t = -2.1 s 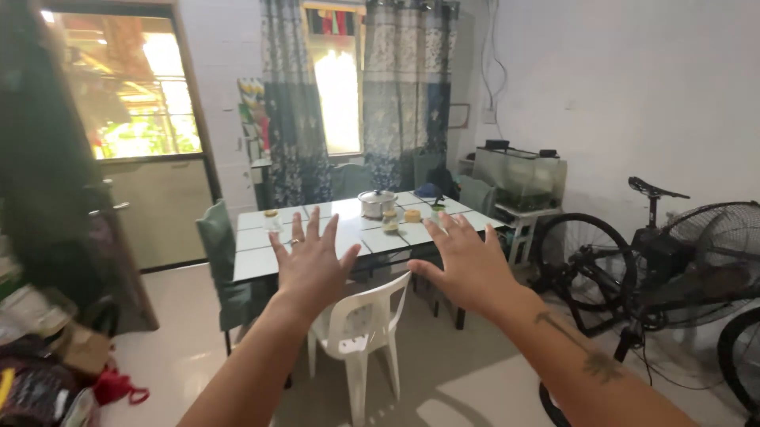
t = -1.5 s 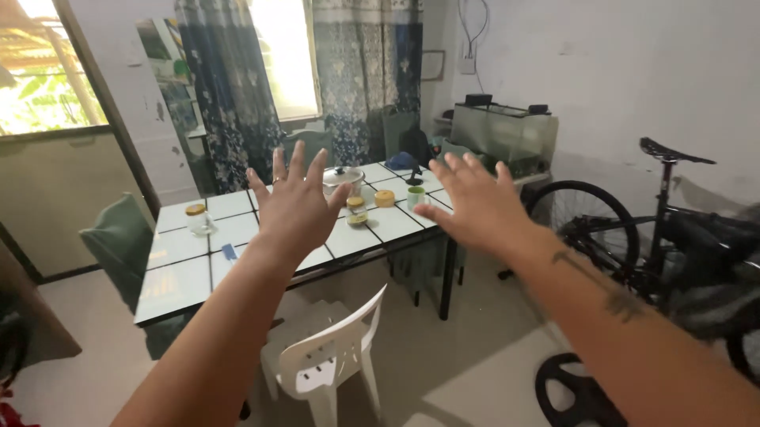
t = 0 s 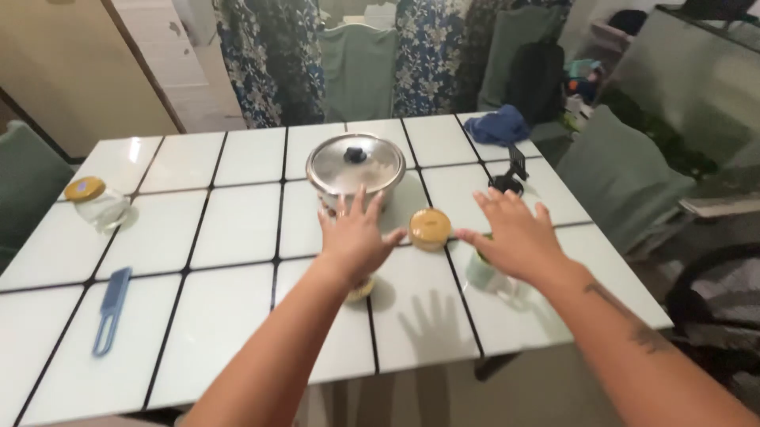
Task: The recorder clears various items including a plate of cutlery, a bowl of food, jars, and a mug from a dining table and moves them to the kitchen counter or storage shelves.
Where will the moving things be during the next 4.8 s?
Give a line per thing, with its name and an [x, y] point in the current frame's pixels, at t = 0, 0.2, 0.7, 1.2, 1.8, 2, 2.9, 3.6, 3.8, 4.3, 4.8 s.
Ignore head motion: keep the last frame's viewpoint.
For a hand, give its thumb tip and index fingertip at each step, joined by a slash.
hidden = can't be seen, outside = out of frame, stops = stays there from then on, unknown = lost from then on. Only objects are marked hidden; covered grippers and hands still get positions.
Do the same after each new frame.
gold-lidded chili flakes jar: [360, 286] [360, 286] [360, 286] [396, 267] [386, 273] [395, 260] [362, 215] outside hidden hidden hidden
green and white mug: [483, 270] [483, 270] [483, 270] [492, 261] [492, 264] [489, 269] [436, 180] outside outside hidden hidden
left hand: [401, 228]/[377, 187] [400, 242]/[374, 198] [383, 278]/[366, 252] [412, 276]/[378, 242] [408, 270]/[373, 259] [417, 260]/[381, 247] [388, 217]/[344, 194] outside unknown
right hand: [458, 233]/[479, 192] [464, 227]/[478, 186] [467, 273]/[475, 233] [480, 283]/[491, 238] [481, 287]/[509, 250] [488, 291]/[495, 289] [447, 189]/[455, 211] [11, 347]/[88, 361] outside unknown

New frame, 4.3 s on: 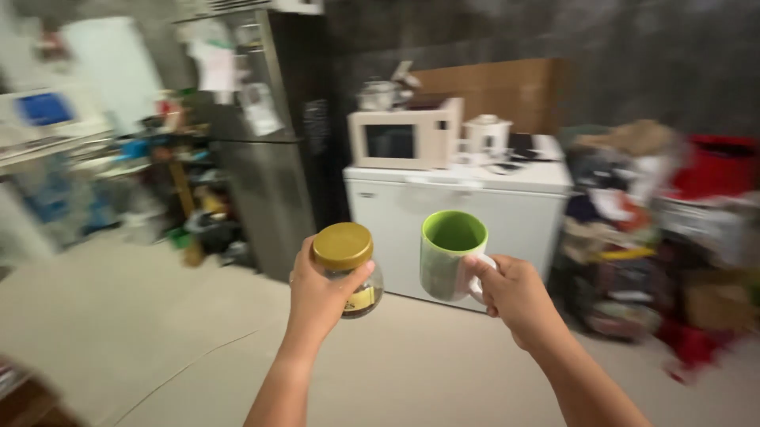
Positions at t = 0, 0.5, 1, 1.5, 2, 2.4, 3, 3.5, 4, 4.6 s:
gold-lidded chili flakes jar: [348, 269] [218, 227] [114, 202] [83, 176] [43, 160] [12, 153] [1, 143] outside outside outside
green and white mug: [452, 254] [287, 199] [179, 183] [129, 165] [84, 148] [54, 140] [31, 134] outside outside outside
left hand: [373, 264]/[341, 241] [234, 214]/[200, 206] [126, 186]/[101, 188] [93, 164]/[61, 163] [53, 150]/[24, 151] [21, 146]/outside [6, 136]/outside outside outside outside
right hand: [471, 257]/[478, 285] [299, 198]/[310, 216] [192, 177]/[204, 188] [139, 160]/[151, 169] [95, 144]/[105, 152] [64, 137]/[74, 144] [39, 131]/[48, 138] [2, 132]/[10, 137] outside outside

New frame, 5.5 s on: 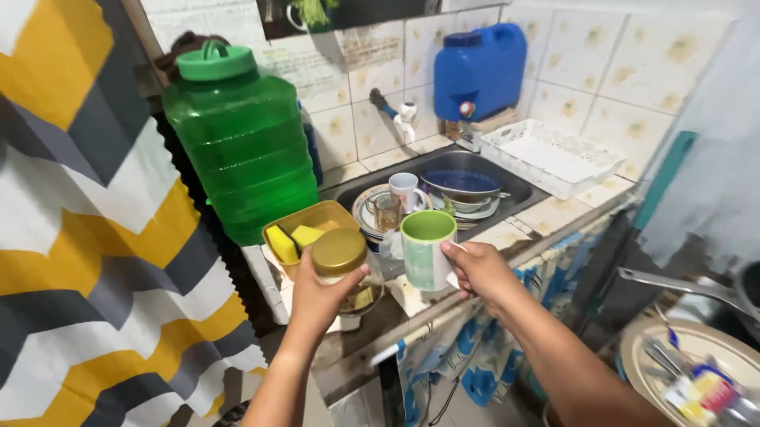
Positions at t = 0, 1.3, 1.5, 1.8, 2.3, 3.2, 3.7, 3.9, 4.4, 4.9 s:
gold-lidded chili flakes jar: [346, 270] [375, 200] [385, 191] [435, 180] [601, 254] hidden hidden hidden hidden hidden
green and white mug: [429, 249] [412, 205] [412, 205] [412, 205] [412, 205] hidden hidden hidden hidden hidden
left hand: [364, 268]/[329, 241] [389, 196]/[358, 186] [401, 189]/[374, 177] [452, 179]/[430, 160] [628, 267]/[610, 225] unknown
right hand: [445, 245]/[460, 266] [417, 204]/[428, 184] [437, 188]/[449, 155] [500, 183]/[524, 147] [716, 308]/outside unknown

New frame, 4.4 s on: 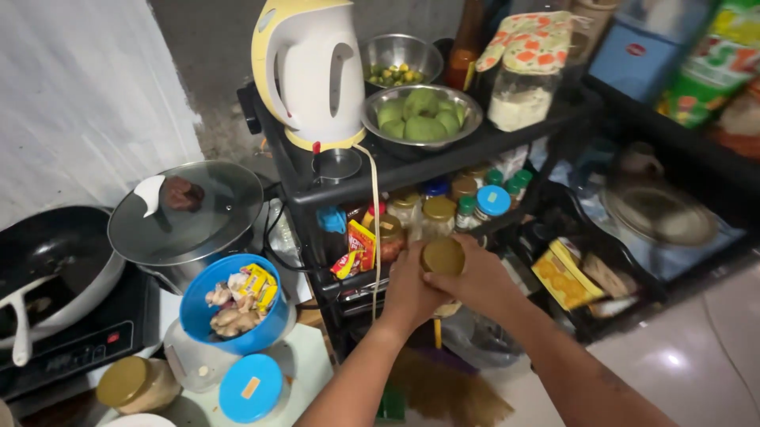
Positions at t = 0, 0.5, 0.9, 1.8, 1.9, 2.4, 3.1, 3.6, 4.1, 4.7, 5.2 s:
gold-lidded chili flakes jar: [443, 273] [464, 245] [447, 223] [438, 195] [437, 195] [402, 201] [400, 197] [394, 196] [395, 204] [406, 228] [404, 234]
gold-lidded jar with red contents: [389, 237] [389, 237] [389, 237] [389, 237] [389, 237] [389, 237] [389, 237] [394, 249] [385, 253] [387, 253] [391, 249]
left hand: [458, 288]/[433, 240] [470, 268]/[454, 220] [458, 244]/[436, 205] [399, 169]/[397, 154] [391, 160]/[387, 145] [349, 174]/[333, 164] [391, 237]/[373, 213] [401, 247]/[376, 223] [384, 240]/[364, 223] [381, 235]/[366, 230] [386, 247]/[373, 211]
right hand: [427, 279]/[452, 237] [459, 252]/[463, 217] [441, 234]/[448, 201] [433, 197]/[443, 177] [432, 196]/[447, 181] [396, 203]/[401, 173] [398, 199]/[416, 176] [384, 192]/[385, 166] [397, 190]/[398, 180] [404, 228]/[398, 200] [401, 240]/[390, 203]

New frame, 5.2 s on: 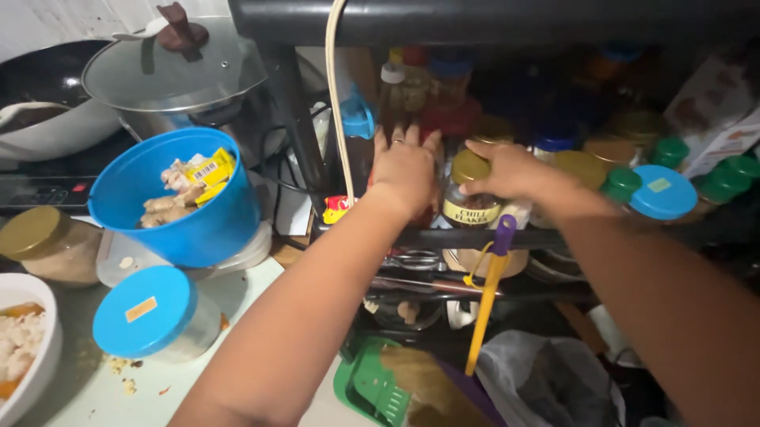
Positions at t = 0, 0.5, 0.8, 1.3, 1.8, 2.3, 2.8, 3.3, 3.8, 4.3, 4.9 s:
gold-lidded chili flakes jar: [471, 192] [519, 166] hidden hidden hidden hidden hidden hidden hidden hidden hidden
left hand: [432, 197]/[433, 136] [505, 200]/[499, 114] [627, 189]/[625, 98] unknown
right hand: [462, 197]/[468, 142] [514, 214]/[553, 125] [753, 197]/outside unknown

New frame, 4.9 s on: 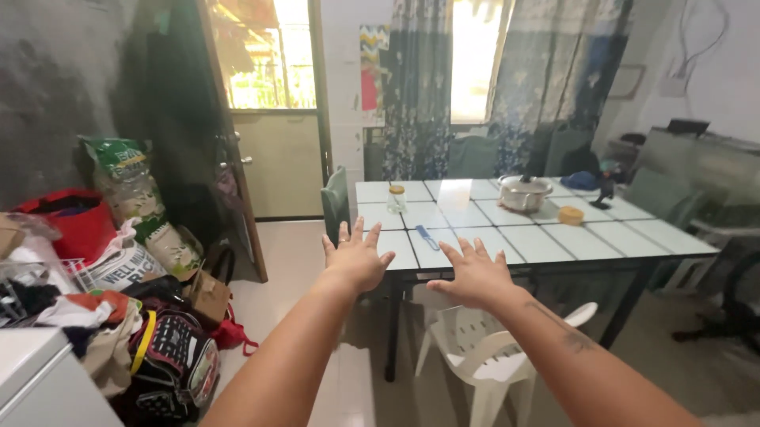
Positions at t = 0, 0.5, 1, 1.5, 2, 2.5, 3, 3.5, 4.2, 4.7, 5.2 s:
clear jar with blue sticker on gold lid: [397, 198] [397, 198] [397, 198] [397, 198] [401, 197] [401, 198] [461, 196] [545, 244] outside hidden hidden
blue comb: [426, 237] [426, 237] [426, 237] [426, 237] [432, 241] [452, 204] [503, 197] [637, 288] hidden hidden hidden
left hand: [391, 255]/[377, 222] [392, 207]/[385, 189] [405, 196]/[398, 182] [407, 201]/[400, 183] [411, 202]/[400, 188] [410, 198]/[399, 191] [464, 200]/[459, 183] [548, 252]/[553, 228] outside unknown
right hand: [430, 288]/[442, 244] [421, 232]/[431, 205] [424, 219]/[430, 202] [423, 232]/[429, 219] [435, 249]/[440, 241] [448, 210]/[449, 214] [497, 203]/[499, 208] [622, 302]/[619, 319] unknown

